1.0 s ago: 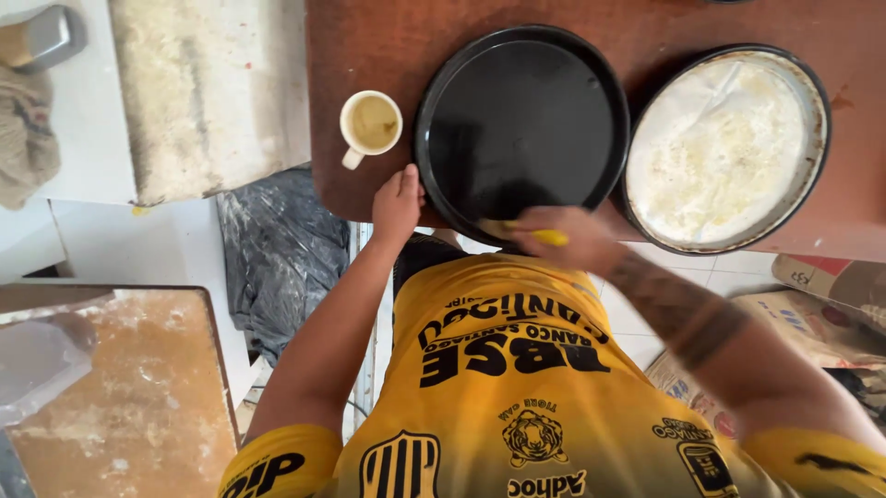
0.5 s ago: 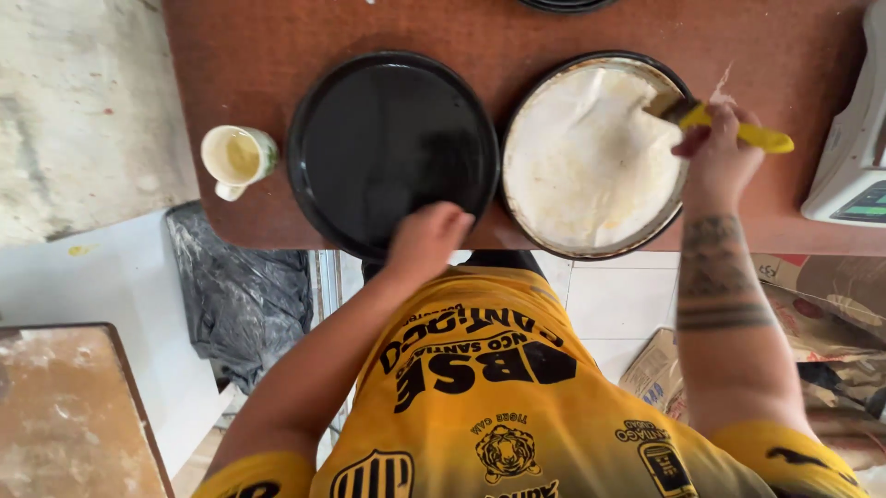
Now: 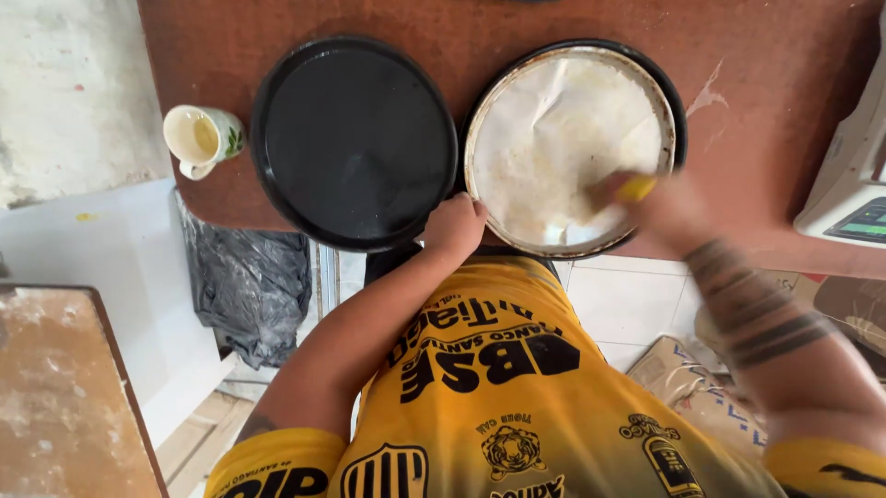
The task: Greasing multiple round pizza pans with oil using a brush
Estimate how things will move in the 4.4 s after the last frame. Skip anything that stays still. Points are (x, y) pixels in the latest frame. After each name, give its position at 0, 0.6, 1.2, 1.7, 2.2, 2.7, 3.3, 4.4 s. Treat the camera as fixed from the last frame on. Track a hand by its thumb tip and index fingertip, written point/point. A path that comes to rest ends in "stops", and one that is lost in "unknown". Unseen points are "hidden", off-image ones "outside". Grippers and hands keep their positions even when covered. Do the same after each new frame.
yellow-handled brush: (626, 191) (624, 192) (674, 141) (640, 132) (545, 117) (521, 142) (540, 205) (542, 216)
stained white round pizza pan: (569, 151) (570, 151) (564, 151) (564, 155) (568, 153) (566, 155) (570, 156) outside
left hand: (478, 206)/(470, 221) (481, 205)/(475, 223) (478, 205)/(466, 217) (474, 204)/(471, 219) (470, 235)/(469, 205) (474, 207)/(470, 222) (476, 203)/(472, 222) (309, 199)/(285, 202)
right hand: (595, 207)/(595, 200) (602, 200)/(602, 191) (661, 120)/(668, 127) (631, 136)/(654, 127) (556, 99)/(544, 110) (509, 143)/(507, 133) (533, 198)/(524, 202) (529, 216)/(529, 202)

